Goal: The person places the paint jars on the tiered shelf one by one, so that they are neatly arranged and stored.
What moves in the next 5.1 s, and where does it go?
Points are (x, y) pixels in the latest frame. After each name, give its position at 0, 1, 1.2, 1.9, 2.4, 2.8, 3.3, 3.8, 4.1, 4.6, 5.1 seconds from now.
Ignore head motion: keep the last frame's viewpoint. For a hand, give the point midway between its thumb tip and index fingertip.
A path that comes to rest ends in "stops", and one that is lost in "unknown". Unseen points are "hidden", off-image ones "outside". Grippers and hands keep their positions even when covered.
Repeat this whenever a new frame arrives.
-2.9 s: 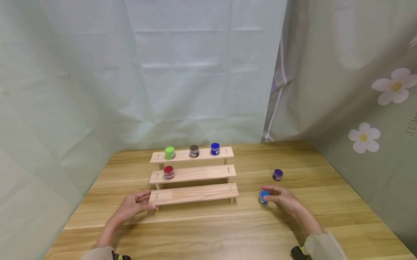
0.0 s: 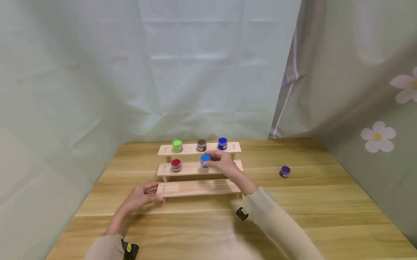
right hand: (197, 159) (192, 162) (197, 164) (230, 164) (262, 156) (280, 159) (281, 165) (279, 167) (278, 169) (278, 169) (276, 164)

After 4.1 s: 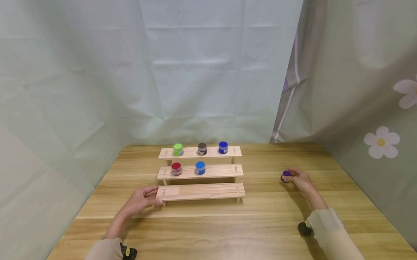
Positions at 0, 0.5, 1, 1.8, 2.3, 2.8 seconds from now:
purple paint jar: (286, 176) (286, 176) (284, 171) (256, 162) (233, 165) (224, 167)
right hand: (279, 173) (280, 173) (277, 168) (248, 159) (225, 163) (215, 165)

